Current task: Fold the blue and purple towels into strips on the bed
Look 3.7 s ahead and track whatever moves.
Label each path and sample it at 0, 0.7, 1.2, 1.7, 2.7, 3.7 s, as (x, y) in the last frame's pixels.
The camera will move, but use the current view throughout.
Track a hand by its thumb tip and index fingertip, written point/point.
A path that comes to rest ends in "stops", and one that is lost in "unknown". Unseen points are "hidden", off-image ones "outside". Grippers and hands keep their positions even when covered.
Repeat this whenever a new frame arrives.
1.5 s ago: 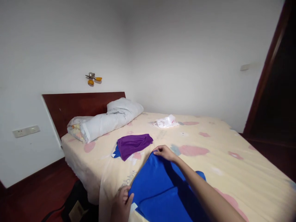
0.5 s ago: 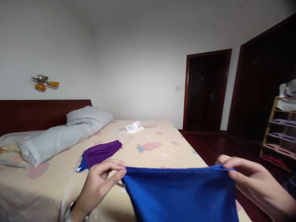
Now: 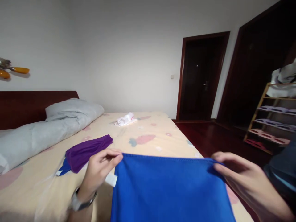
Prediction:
blue towel: (171, 190) (162, 175) (163, 176) (163, 173) (161, 173) (159, 171)
left hand: (122, 154)/(120, 153) (143, 145)/(142, 145) (142, 144)/(143, 144) (139, 142)/(141, 142) (140, 145)/(142, 142) (137, 202)/(143, 190)
right hand: (203, 156)/(204, 152) (174, 146)/(175, 146) (175, 145)/(175, 145) (175, 142)/(173, 141) (172, 146)/(171, 146) (188, 208)/(180, 190)

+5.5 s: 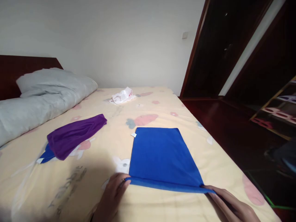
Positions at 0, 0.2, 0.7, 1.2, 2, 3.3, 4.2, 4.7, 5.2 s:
blue towel: (162, 159) (162, 159) (161, 172) (160, 168) (162, 171) (159, 168) (160, 166) (160, 162) (161, 161)
left hand: (127, 181)/(129, 179) (126, 182)/(129, 179) (125, 190)/(127, 187) (125, 188)/(126, 188) (123, 200)/(128, 191) (126, 200)/(134, 191) (125, 193)/(131, 186) (128, 178)/(129, 178) (129, 180)/(129, 179)
right hand: (211, 197)/(205, 187) (214, 202)/(206, 191) (208, 204)/(203, 199) (203, 195)/(203, 198) (215, 213)/(213, 197) (203, 212)/(190, 188) (208, 198)/(198, 186) (203, 187)/(197, 178) unknown

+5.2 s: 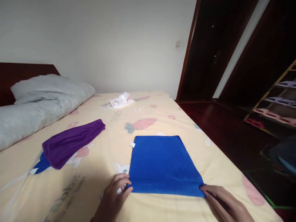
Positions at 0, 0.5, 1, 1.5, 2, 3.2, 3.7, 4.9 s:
blue towel: (162, 166) (162, 173) (162, 174) (163, 173) (162, 177) (161, 171) stops
left hand: (130, 187)/(130, 186) (128, 197)/(131, 198) outside/(160, 202) outside/(162, 198) outside/(149, 196) (158, 186)/(162, 173) (151, 154)/(153, 144) (142, 216)/(151, 202)

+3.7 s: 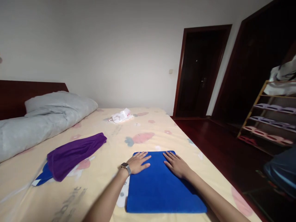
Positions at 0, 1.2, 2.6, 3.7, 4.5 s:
blue towel: (160, 183) (158, 180) (162, 182) (158, 174) (159, 173)
left hand: (150, 166)/(152, 157) outside/(151, 211) (132, 194)/(135, 190) (148, 203)/(148, 183) (149, 200)/(152, 178)
right hand: (164, 162)/(163, 154) outside/(181, 202) (196, 201)/(194, 191) (181, 202)/(175, 182) (186, 195)/(177, 178)

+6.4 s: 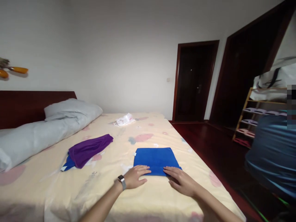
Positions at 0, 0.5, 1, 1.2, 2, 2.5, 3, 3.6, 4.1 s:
blue towel: (156, 162) (156, 158) (157, 159) (157, 159) (156, 156) stops
left hand: (147, 181)/(153, 172) (144, 162)/(145, 160) (143, 157)/(142, 159) (142, 157)/(140, 159) (155, 167)/(158, 160) (142, 167)/(144, 159) (155, 170)/(157, 158) (148, 145)/(151, 143) (149, 165)/(153, 158)
right hand: (171, 181)/(163, 171) (170, 161)/(167, 161) (170, 156)/(169, 155) (170, 156)/(170, 158) (160, 167)/(155, 157) (171, 167)/(168, 158) (162, 168)/(156, 157) (165, 145)/(162, 143) (164, 165)/(158, 158)

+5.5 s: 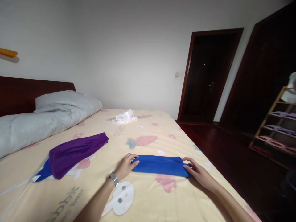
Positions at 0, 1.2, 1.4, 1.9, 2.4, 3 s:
blue towel: (160, 165) (159, 165) (159, 166) (159, 165) (161, 164) (159, 157)
left hand: (139, 160)/(139, 158) (140, 173)/(148, 160) (151, 177)/(157, 161) (148, 173)/(152, 162) (139, 167)/(142, 159) (138, 153)/(138, 152)

